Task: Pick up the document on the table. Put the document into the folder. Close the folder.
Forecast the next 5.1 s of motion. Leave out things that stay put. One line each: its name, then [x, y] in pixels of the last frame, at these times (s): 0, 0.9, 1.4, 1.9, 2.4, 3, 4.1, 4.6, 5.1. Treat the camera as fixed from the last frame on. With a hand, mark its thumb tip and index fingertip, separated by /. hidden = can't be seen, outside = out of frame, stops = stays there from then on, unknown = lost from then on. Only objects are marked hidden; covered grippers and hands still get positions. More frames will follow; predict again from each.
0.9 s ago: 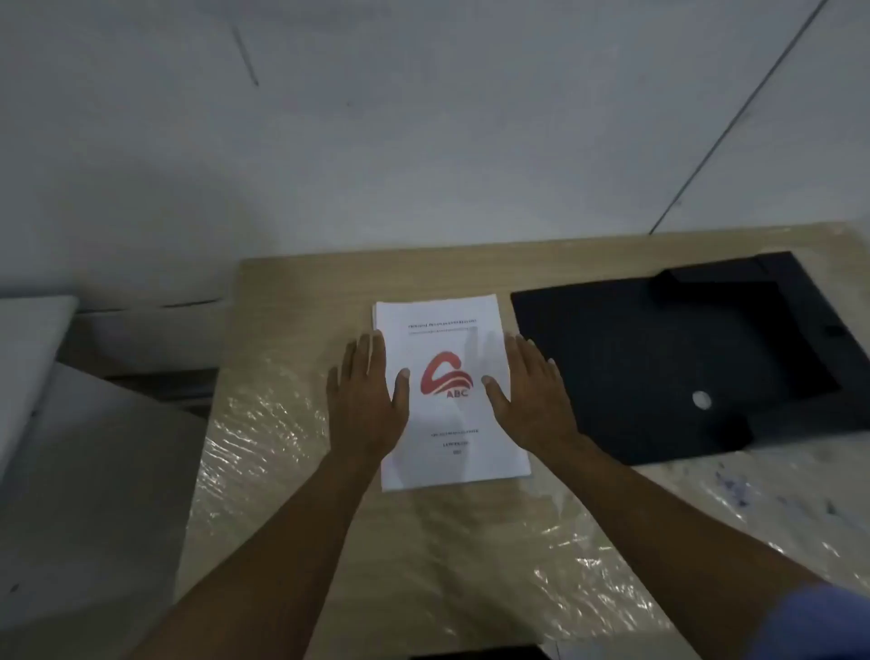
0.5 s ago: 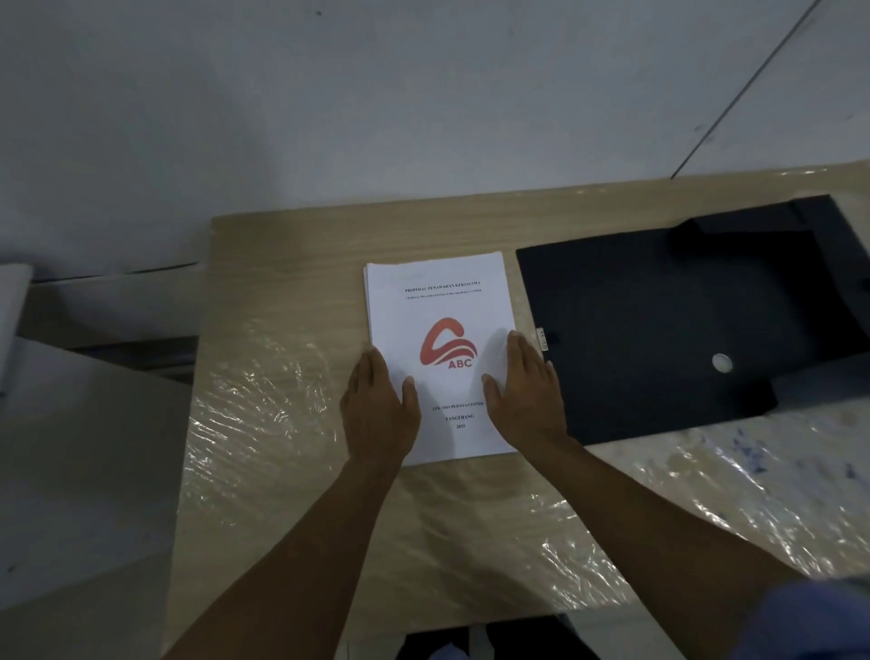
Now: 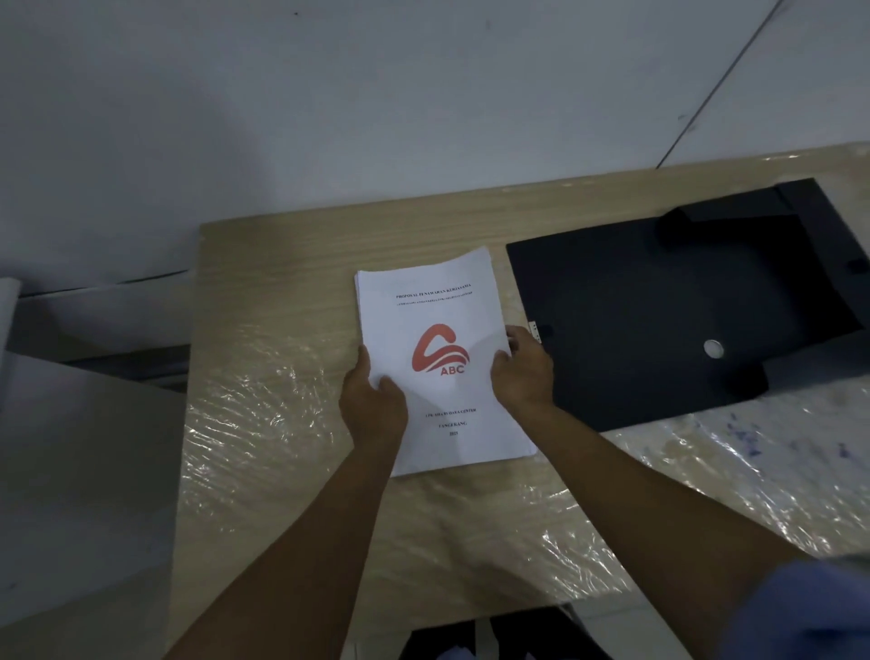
white document with red ABC logo: [442, 359] [639, 311] [680, 335] [680, 318] [691, 309] [772, 289] [793, 286] stops
black box folder: [700, 306] [700, 306] [700, 306] [700, 306] [700, 306] [700, 306] [688, 296] [729, 296] outside
left hand: [380, 377]/[357, 347] [549, 317]/[544, 275] [607, 341]/[591, 307] [609, 322]/[595, 287] [624, 322]/[611, 290] [713, 302]/[687, 280] [603, 338]/[532, 355] [607, 334]/[584, 335] [817, 292]/[833, 212]
right hand: [503, 348]/[497, 330] [725, 316]/[705, 304] [824, 386]/[838, 347] [824, 387]/[854, 336] [825, 380]/[864, 335] [832, 382]/[865, 339] [822, 383]/[857, 338] [811, 381]/[857, 333] [833, 374]/[862, 327]

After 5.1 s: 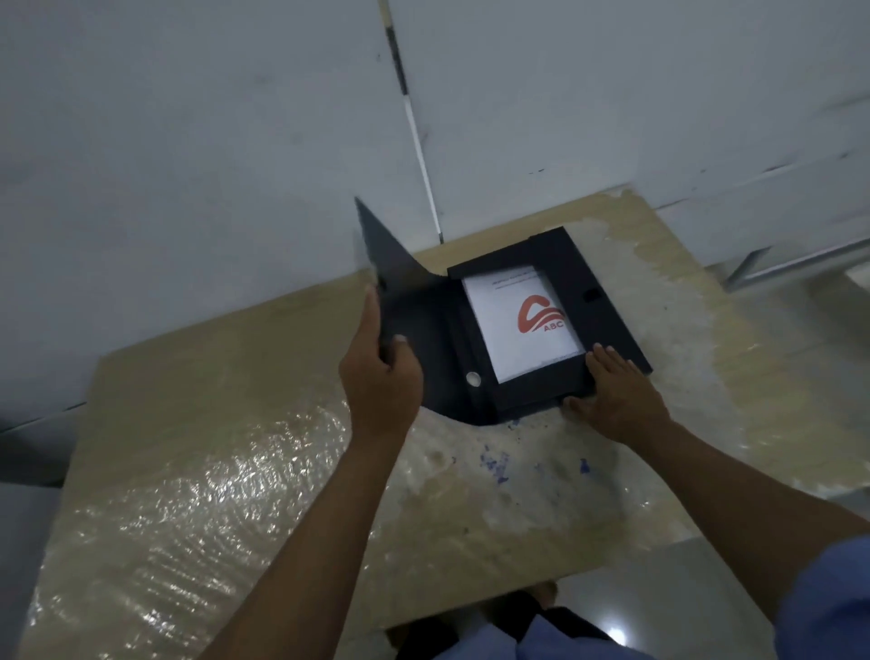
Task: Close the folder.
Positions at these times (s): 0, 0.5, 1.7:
black box folder: [489, 324] [544, 293] [529, 311]
left hand: [390, 344]/[368, 289] [621, 347]/[608, 283] [534, 334]/[509, 306]
right hand: [566, 395]/[594, 349] [631, 346]/[632, 328] [561, 321]/[586, 292]

